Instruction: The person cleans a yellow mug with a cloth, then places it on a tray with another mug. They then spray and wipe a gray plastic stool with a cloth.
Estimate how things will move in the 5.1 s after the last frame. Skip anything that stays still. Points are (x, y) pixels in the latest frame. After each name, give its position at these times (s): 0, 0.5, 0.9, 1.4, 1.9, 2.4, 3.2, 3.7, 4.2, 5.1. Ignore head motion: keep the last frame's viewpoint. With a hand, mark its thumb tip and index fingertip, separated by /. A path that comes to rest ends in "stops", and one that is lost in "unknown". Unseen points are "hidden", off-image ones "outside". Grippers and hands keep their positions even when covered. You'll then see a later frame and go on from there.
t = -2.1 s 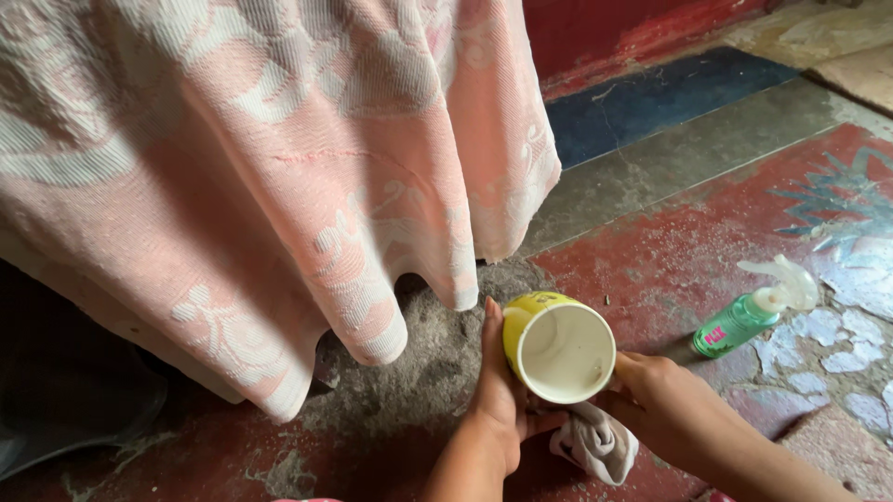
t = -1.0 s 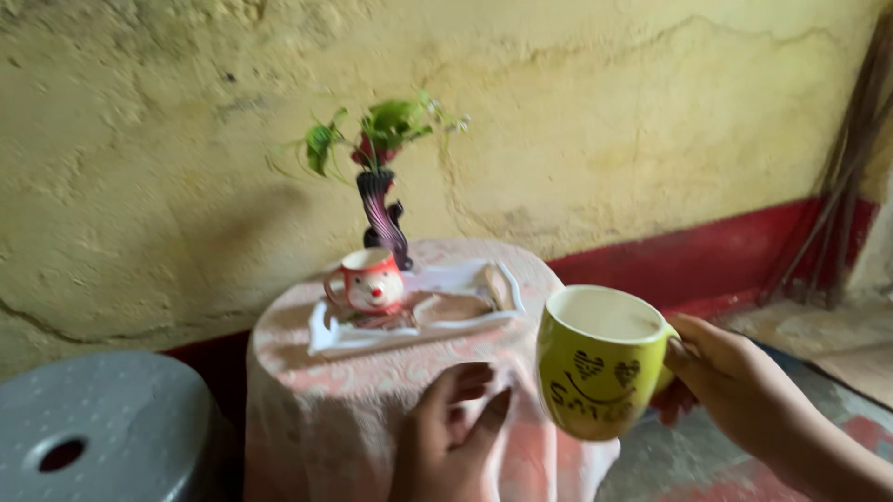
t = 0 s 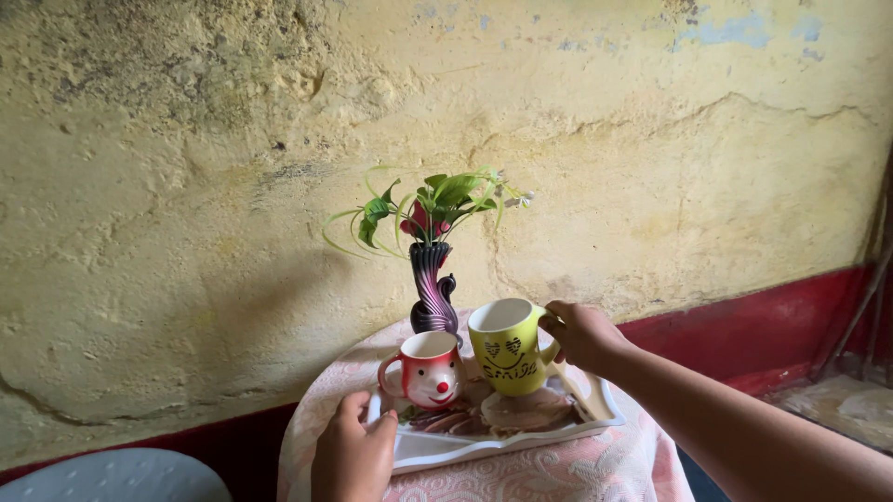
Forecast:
yellow smiley mug: (508, 347) (518, 352) (518, 352) (533, 377) (538, 374) (536, 375) (527, 378) (528, 379) (531, 375) (537, 372)
left hand: (391, 412)/(366, 395) (384, 427)/(369, 384) (383, 423)/(368, 388) (382, 421)/(369, 393) (382, 419)/(370, 390) (380, 421)/(378, 384) stops
right hand: (540, 320)/(545, 327) (554, 328)/(552, 323) (558, 329)/(555, 327) (581, 351)/(578, 355) (582, 348)/(579, 349) (580, 352)/(578, 351) (577, 360)/(573, 355) (573, 355)/(568, 353) (574, 351)/(574, 346) (588, 367)/(589, 363)

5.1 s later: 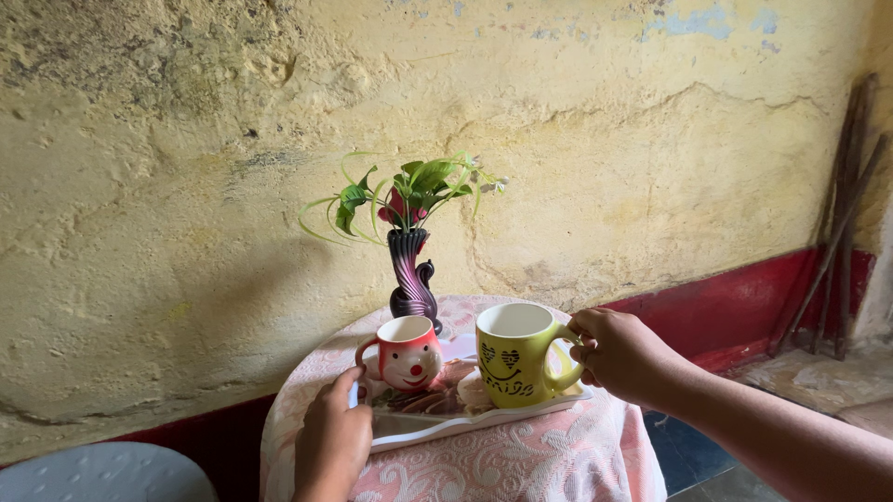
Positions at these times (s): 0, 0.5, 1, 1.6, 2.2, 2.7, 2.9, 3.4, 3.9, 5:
yellow smiley mug: (516, 354) (521, 351) (527, 344) (504, 324) (498, 325) (498, 325) (498, 325) (498, 325) (498, 325) (514, 325)
white serving tray: (467, 395) (467, 392) (468, 393) (449, 380) (442, 383) (441, 384) (441, 383) (440, 381) (446, 380) (459, 382)
red and white clown-face mug: (409, 353) (409, 353) (408, 359) (397, 351) (383, 355) (384, 355) (384, 355) (384, 355) (384, 355) (398, 363)
left hand: (358, 412)/(353, 370) (358, 406)/(351, 374) (373, 384)/(363, 408) (372, 386)/(348, 395) (361, 387)/(333, 369) (359, 392)/(332, 370) (359, 388)/(335, 381) (377, 390)/(352, 414) (387, 415)/(341, 440) (408, 421)/(374, 438)
right hand: (566, 349)/(567, 345) (569, 350)/(574, 343) (587, 379)/(582, 356) (557, 337)/(555, 330) (547, 340)/(548, 327) (545, 341)/(537, 326) (553, 335)/(547, 328) (554, 345)/(559, 318) (562, 340)/(571, 310) (563, 343)/(569, 318)

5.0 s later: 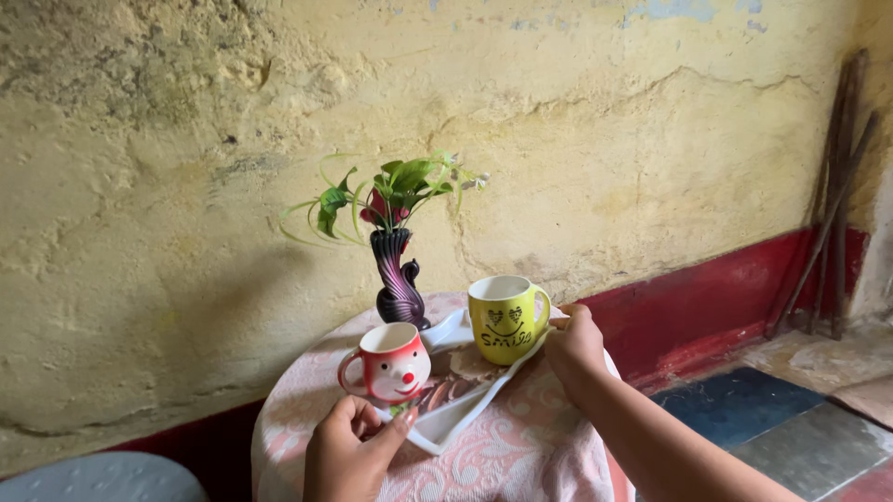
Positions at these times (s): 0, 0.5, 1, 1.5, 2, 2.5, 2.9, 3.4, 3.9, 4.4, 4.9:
yellow smiley mug: (502, 319) (500, 296) stops
white serving tray: (458, 379) (442, 351) stops
red and white clown-face mug: (393, 363) (381, 336) stops
gray plastic stool: (100, 480) (100, 480) outside outside outside hidden hidden outside outside outside outside
left hand: (407, 420)/(375, 438) (320, 467)/(286, 463) outside outside outside outside unknown
right hand: (558, 336)/(563, 312) (556, 340)/(555, 317) (381, 405)/(365, 379) (382, 417)/(369, 397) (533, 446)/(505, 422) outside/(789, 455) outside outside outside outside outside

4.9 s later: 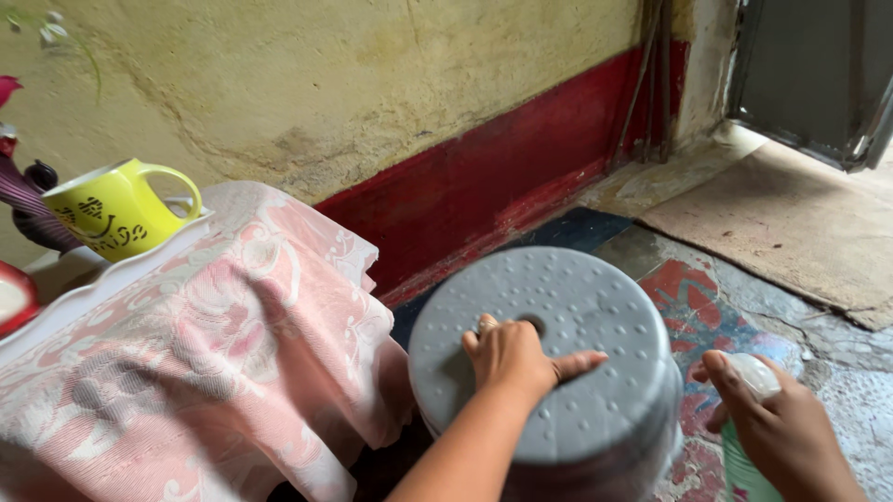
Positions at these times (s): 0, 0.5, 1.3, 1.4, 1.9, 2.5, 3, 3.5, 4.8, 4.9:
gray plastic stool: (544, 370) (569, 390) (527, 403) (526, 399) (537, 394) (539, 412) (542, 411) (544, 429) (512, 458) (512, 458)
green spray bottle: (746, 439) (705, 425) (620, 368) (644, 358) (802, 399) (761, 440) (780, 473) (776, 487) stops
pale cleaning cloth: hidden hidden hidden hidden hidden hidden hidden hidden (514, 417) (534, 369)
left hand: (604, 361)/(530, 349) (560, 328)/(544, 365) (440, 324)/(439, 323) (442, 324)/(441, 325) (451, 319)/(450, 327) (454, 310)/(455, 326) (460, 326)/(445, 317) (440, 338)/(432, 326) (393, 471)/(408, 477) (403, 463)/(417, 467)
right hand: (711, 361)/(705, 379) (702, 373)/(703, 423) (511, 280)/(570, 334) (529, 257)/(590, 315) (658, 297)/(731, 355) (752, 404)/(798, 429) (790, 426)/(826, 451) (763, 415)/(788, 393) (503, 468)/(530, 393) (531, 409)/(546, 332)

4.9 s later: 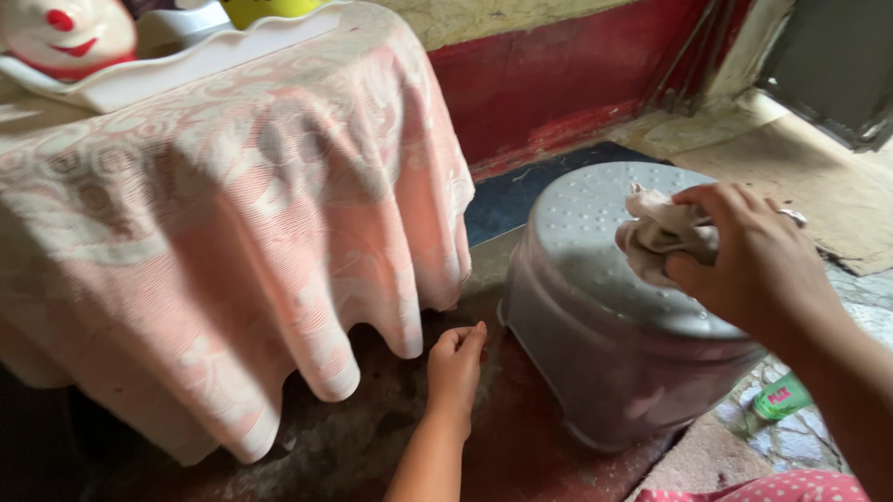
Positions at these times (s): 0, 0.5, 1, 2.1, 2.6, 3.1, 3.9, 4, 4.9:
gray plastic stool: (635, 307) (648, 300) (647, 288) (866, 307) (848, 305) (778, 312) (792, 320) (785, 313) (815, 354)
pale cleaning cloth: (667, 237) (613, 248) (715, 194) (713, 148) (824, 248) (733, 255) (672, 195) (705, 196) (748, 165)
left hand: (482, 327)/(486, 337) (531, 325)/(538, 352) (492, 279)/(508, 279) (740, 158)/(664, 158) (720, 201)/(647, 147) (635, 199)/(574, 151) (659, 190)/(595, 154) (658, 198)/(593, 156) (752, 258)/(682, 167)
right hand: (660, 271)/(685, 205) (622, 317)/(605, 276) (728, 233)/(733, 214) (685, 221)/(702, 149) (810, 237)/(823, 200) (736, 328)/(710, 270) (669, 223)/(655, 187) (700, 223)/(694, 188) (759, 143)/(742, 144)

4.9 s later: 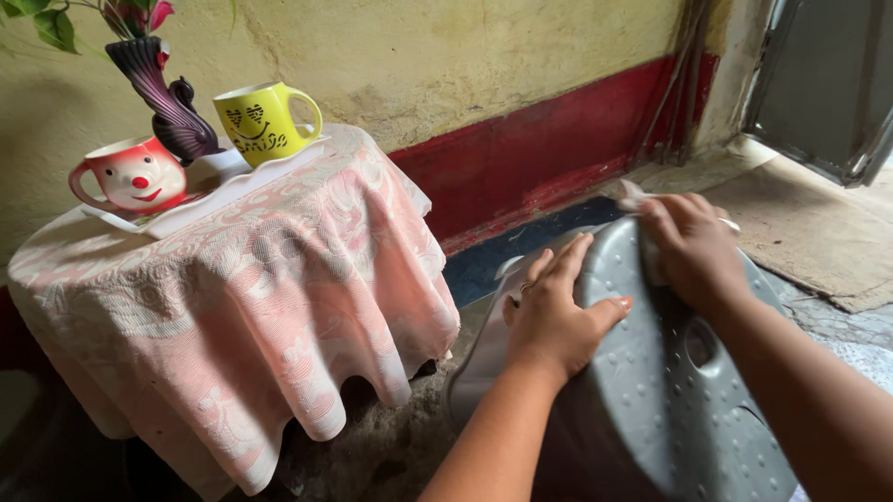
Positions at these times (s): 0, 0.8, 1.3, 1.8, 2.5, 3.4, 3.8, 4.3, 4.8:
gray plastic stool: (642, 376) (610, 359) (598, 358) (609, 356) (642, 373) (624, 368) (609, 357) (622, 367) (621, 359)
pale cleaning cloth: (653, 223) (554, 257) (701, 304) (585, 334) (566, 241) (609, 309) (715, 310) (601, 242) (718, 297)
left hand: (629, 304)/(582, 235) (526, 245)/(509, 236) (558, 269)/(516, 235) (537, 262)/(498, 238) (635, 298)/(567, 247) (575, 283)/(534, 237) (558, 270)/(522, 236) (566, 270)/(539, 235) (581, 272)/(550, 227)
right hand: (652, 208)/(651, 205) (561, 339)/(571, 260) (699, 362)/(691, 313) (599, 432)/(579, 374) (569, 249)/(556, 232) (586, 378)/(597, 325) (701, 326)/(711, 292) (596, 286)/(591, 238) (707, 282)/(720, 254)

